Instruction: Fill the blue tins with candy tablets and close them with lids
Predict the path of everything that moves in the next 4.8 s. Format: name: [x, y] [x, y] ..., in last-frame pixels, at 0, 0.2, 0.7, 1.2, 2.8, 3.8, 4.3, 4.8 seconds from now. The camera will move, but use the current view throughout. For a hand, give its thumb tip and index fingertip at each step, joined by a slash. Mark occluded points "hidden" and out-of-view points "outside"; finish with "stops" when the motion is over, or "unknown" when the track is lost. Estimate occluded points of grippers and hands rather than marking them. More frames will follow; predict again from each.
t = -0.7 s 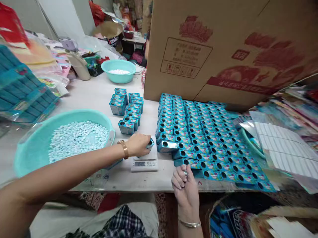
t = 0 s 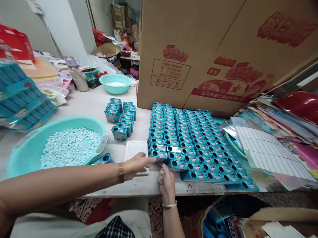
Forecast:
blue candy tin: [103, 160] [103, 160] [103, 160] [133, 145] [142, 147] [137, 149] stops
few candy tablets: hidden hidden hidden [152, 173] [147, 135] hidden hidden hidden
left hand: [156, 156]/[151, 157] [124, 165]/[128, 146] [106, 160]/[110, 138] [137, 150]/[127, 121] [138, 144]/[138, 147] unknown
right hand: [163, 163]/[160, 164] [160, 167]/[158, 166] [147, 167]/[145, 168] [155, 166]/[155, 166] [149, 132]/[149, 131] [41, 155]/[51, 152] [54, 165]/[58, 160] [79, 132]/[79, 136]

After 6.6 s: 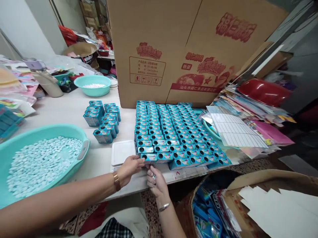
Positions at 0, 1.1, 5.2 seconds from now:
left hand: [148, 159]/[142, 158] [115, 196]/[118, 183] unknown
right hand: [150, 165]/[151, 169] [138, 181]/[135, 187] [135, 165]/[158, 123]

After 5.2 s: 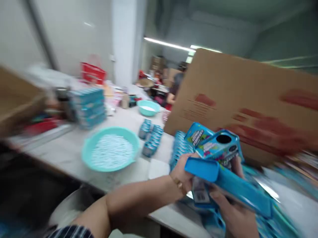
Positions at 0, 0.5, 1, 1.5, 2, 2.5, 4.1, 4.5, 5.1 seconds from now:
bunch of empty blue tins: [219, 169] [67, 132] [74, 136] [72, 140] stops
blue candy tin: hidden hidden hidden [107, 139] [124, 164] [123, 155] [99, 149] [112, 152] [108, 133]
blue candy tin: hidden hidden hidden [92, 131] [94, 148] [117, 153] [96, 151] [111, 156] [106, 137]
right hand: [205, 181]/[224, 159] [46, 129]/[52, 125] [68, 125]/[74, 125] [111, 139]/[106, 136] [121, 168]/[126, 161] [126, 158]/[122, 151] [114, 150]/[120, 147] [117, 141]/[117, 144] [112, 123]/[113, 125]

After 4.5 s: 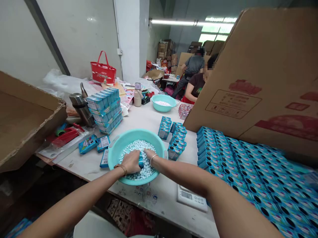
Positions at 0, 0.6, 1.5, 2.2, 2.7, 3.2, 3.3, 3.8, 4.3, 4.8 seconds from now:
blue candy tin: [141, 161] [135, 142] [137, 147] [123, 143] [130, 150] [145, 156] [147, 155] [138, 142] [137, 141] [137, 144]
blue candy tin: [140, 165] [134, 146] [136, 153] [125, 148] [130, 155] [133, 152] [133, 151] [136, 147] [137, 146] [137, 151]
left hand: [139, 168]/[141, 156] [140, 150]/[133, 137] [139, 157]/[137, 144] [128, 152]/[121, 141] [131, 159]/[129, 146] [144, 165]/[142, 153] [146, 164]/[143, 152] [141, 150]/[135, 138] [140, 153]/[136, 140] [143, 155]/[138, 141]
right hand: [143, 147]/[143, 150] [138, 129]/[138, 132] [138, 138]/[138, 139] [130, 170]/[129, 167] [149, 170]/[146, 171] unknown

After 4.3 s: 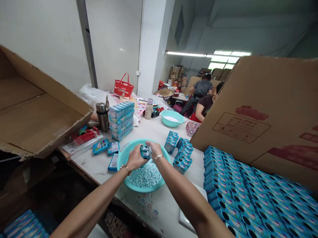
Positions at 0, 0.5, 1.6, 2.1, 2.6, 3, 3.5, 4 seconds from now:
blue candy tin: [146, 149] [146, 152] [134, 156] [139, 155] [144, 156] [144, 154] [195, 174] [206, 189]
blue candy tin: [145, 155] [145, 158] [131, 164] [138, 162] [142, 163] [142, 161] [199, 185] [206, 196]
handful of candy tablets: hidden hidden hidden [159, 155] [156, 148] [162, 156] [257, 216] outside
left hand: [147, 161]/[145, 149] [150, 163]/[147, 149] [134, 170]/[132, 151] [142, 168]/[138, 152] [144, 170]/[143, 152] [145, 168]/[143, 151] [199, 194]/[191, 169] [205, 205]/[200, 180]
right hand: [146, 143]/[146, 144] [151, 141]/[148, 143] [142, 178]/[145, 170] [159, 149]/[158, 150] [158, 143]/[158, 144] [163, 149]/[164, 151] [255, 202]/[257, 206] [275, 226]/[279, 232]

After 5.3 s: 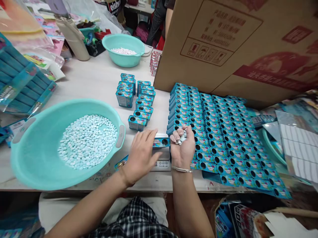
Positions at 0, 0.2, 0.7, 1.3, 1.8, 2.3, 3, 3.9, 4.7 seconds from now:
blue candy tin: [160, 142] [163, 142] [163, 142] [159, 144] [159, 144] [160, 144] [165, 112] [162, 113] [162, 113]
blue candy tin: [121, 163] [121, 163] [121, 163] [121, 163] [121, 163] [121, 163] [121, 163] [136, 159] [161, 145]
handful of candy tablets: [182, 138] [179, 136] [183, 136] [196, 140] [229, 168] [219, 167] [245, 188] [214, 180] [200, 152]
left hand: [160, 153]/[160, 132] [164, 147]/[166, 137] [165, 148]/[165, 134] [154, 150]/[153, 130] [140, 150]/[139, 132] [161, 148]/[163, 131] [165, 114]/[168, 109] [130, 166]/[137, 159] [139, 157]/[134, 131]
right hand: [189, 123]/[185, 129] [188, 122]/[182, 126] [192, 122]/[186, 126] [201, 127]/[203, 134] [232, 152]/[236, 158] [221, 151]/[222, 155] [248, 172]/[247, 175] [218, 164]/[217, 165] [206, 140]/[206, 145]

